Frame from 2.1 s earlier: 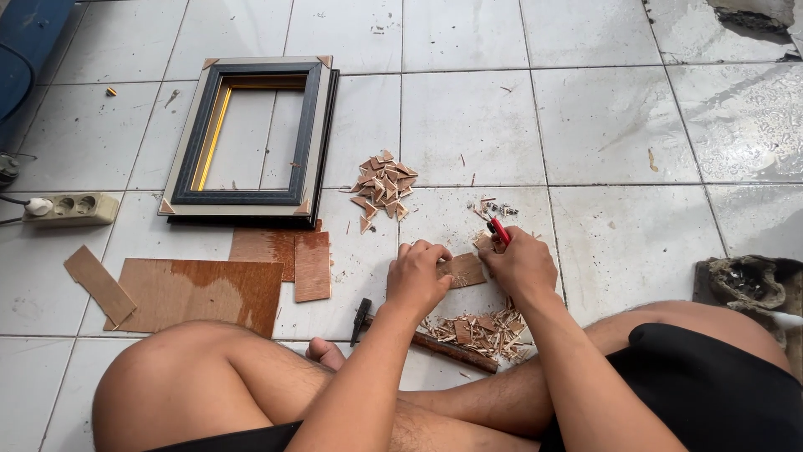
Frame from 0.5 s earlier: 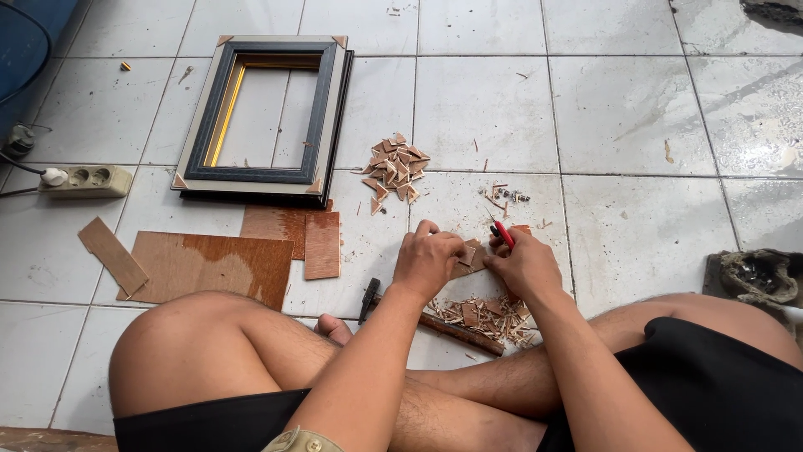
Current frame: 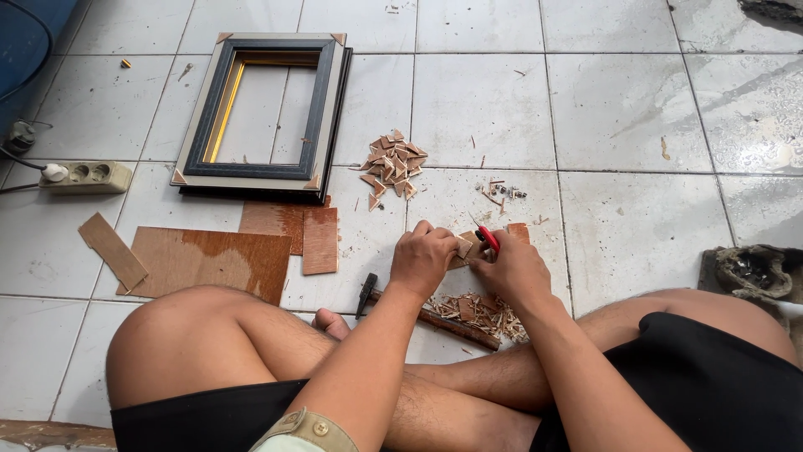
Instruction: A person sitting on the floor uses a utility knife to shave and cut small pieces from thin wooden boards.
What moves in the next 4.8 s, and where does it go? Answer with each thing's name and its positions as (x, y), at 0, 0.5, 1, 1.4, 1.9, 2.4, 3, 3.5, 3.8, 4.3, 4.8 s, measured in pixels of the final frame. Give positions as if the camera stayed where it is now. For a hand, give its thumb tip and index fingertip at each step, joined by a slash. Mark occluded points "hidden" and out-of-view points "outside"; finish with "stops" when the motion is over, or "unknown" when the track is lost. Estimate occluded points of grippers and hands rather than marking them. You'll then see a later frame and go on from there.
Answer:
red utility knife: (488, 239) (478, 247) (468, 251) (466, 250) (470, 256) (480, 277) (486, 269) (485, 267) (485, 268) (483, 267) (470, 254)
right hand: (476, 264)/(486, 251) (469, 253)/(483, 251) (467, 259)/(479, 274) (465, 257)/(479, 274) (470, 262)/(484, 285) (480, 284)/(496, 307) (485, 277)/(496, 297) (484, 274)/(497, 294) (483, 273)/(494, 295) (483, 272)/(491, 295) (468, 255)/(477, 278)

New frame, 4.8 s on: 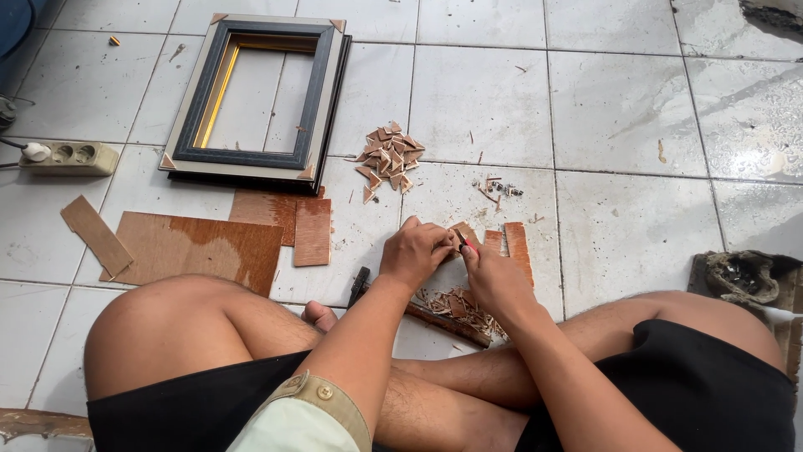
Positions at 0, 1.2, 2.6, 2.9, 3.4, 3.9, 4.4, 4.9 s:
red utility knife: (468, 247) (473, 263) (487, 230) (484, 233) (478, 237) (493, 230) stops
small triangular wood piece: (453, 240) (454, 243) (459, 229) (453, 233) (447, 236) (442, 232) (441, 218) (464, 239)
left hand: (446, 250)/(444, 249) (454, 246)/(444, 247) (448, 229)/(454, 230) (442, 222)/(444, 228) (441, 227)/(440, 233) (443, 248)/(439, 229) (432, 224)/(438, 222) (461, 240)/(456, 236)
right hand: (466, 248)/(474, 272) (474, 266)/(486, 297) (468, 242)/(467, 248) (467, 239)/(466, 248) (456, 243)/(462, 248) (477, 239)/(474, 246) (471, 242)/(469, 249) (470, 238)/(472, 238)

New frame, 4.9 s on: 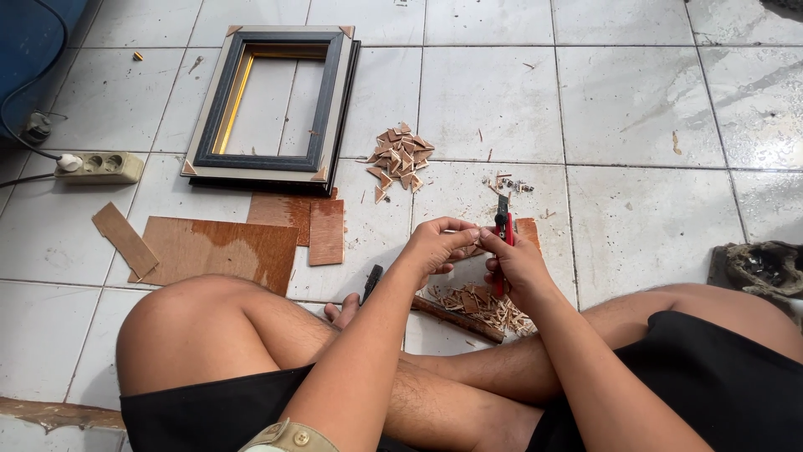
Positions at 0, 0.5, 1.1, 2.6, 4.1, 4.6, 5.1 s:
red utility knife: (504, 226) (485, 257) (479, 263) (476, 261) (470, 251) (506, 236) (506, 225)
small triangular wood piece: (478, 235) (452, 240) (454, 240) (455, 242) (453, 241) (461, 237) (473, 230)
left hand: (475, 236)/(470, 233) (443, 242)/(448, 253) (445, 243)/(451, 256) (447, 243)/(451, 254) (445, 242)/(451, 252) (453, 240)/(460, 253) (480, 231)/(471, 236)
right hand: (484, 234)/(487, 235) (482, 256)/(486, 265) (475, 262)/(487, 278) (472, 261)/(489, 279) (466, 253)/(484, 276) (484, 237)/(484, 251) (487, 227)/(489, 235)

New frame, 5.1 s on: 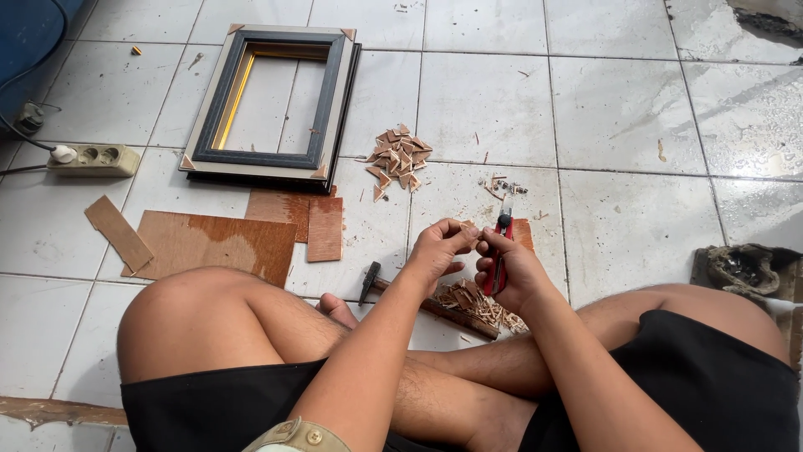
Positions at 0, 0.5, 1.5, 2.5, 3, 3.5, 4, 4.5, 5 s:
red utility knife: (503, 226) (503, 227) (478, 262) (474, 259) (472, 259) (472, 257) (470, 256) (469, 256) (480, 254)
small triangular wood piece: (472, 230) (468, 235) (453, 243) (455, 240) (454, 240) (455, 239) (456, 238) (456, 241) (451, 243)
left hand: (479, 231)/(469, 236) (470, 247)/(466, 243) (441, 239)/(449, 251) (443, 237)/(447, 246) (443, 238)/(447, 247) (443, 237)/(445, 245) (446, 236)/(449, 243) (445, 239)/(450, 248) (445, 241)/(450, 253)
right hand: (485, 227)/(487, 236) (480, 228)/(485, 234) (471, 259)/(480, 281) (469, 258)/(478, 281) (469, 258)/(482, 279) (469, 257)/(484, 282) (467, 255)/(477, 281) (464, 256)/(479, 282) (471, 257)/(478, 286)

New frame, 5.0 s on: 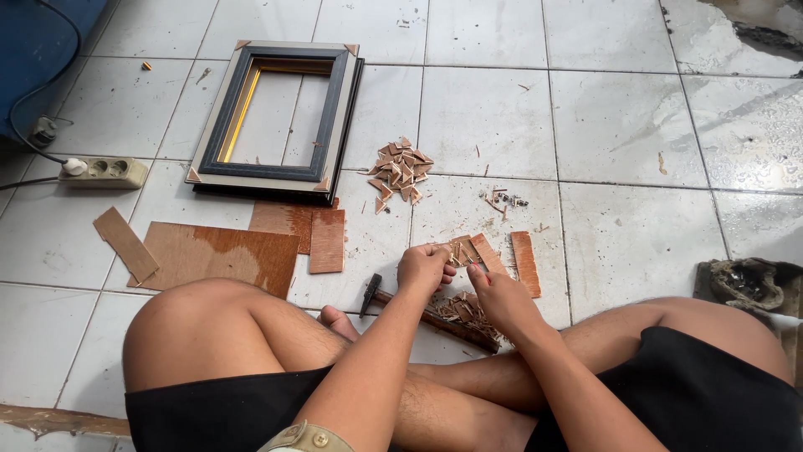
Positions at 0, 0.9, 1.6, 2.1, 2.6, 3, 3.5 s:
red utility knife: (478, 266) (496, 254) (512, 234) (497, 254) (492, 251) stops
small triangular wood piece: (449, 255) (372, 164) stops
left hand: (444, 253)/(449, 265) (410, 233)/(415, 230) (466, 255)/(467, 257) (446, 254)/(448, 253) (454, 262)/(451, 265) (454, 265)/(450, 268) (450, 252)/(450, 251)
right hand: (469, 269)/(477, 298) (496, 258)/(490, 281) (514, 242)/(499, 264) (484, 265)/(491, 271) (485, 269)/(496, 264) (485, 269)/(496, 266) (479, 270)/(491, 269)

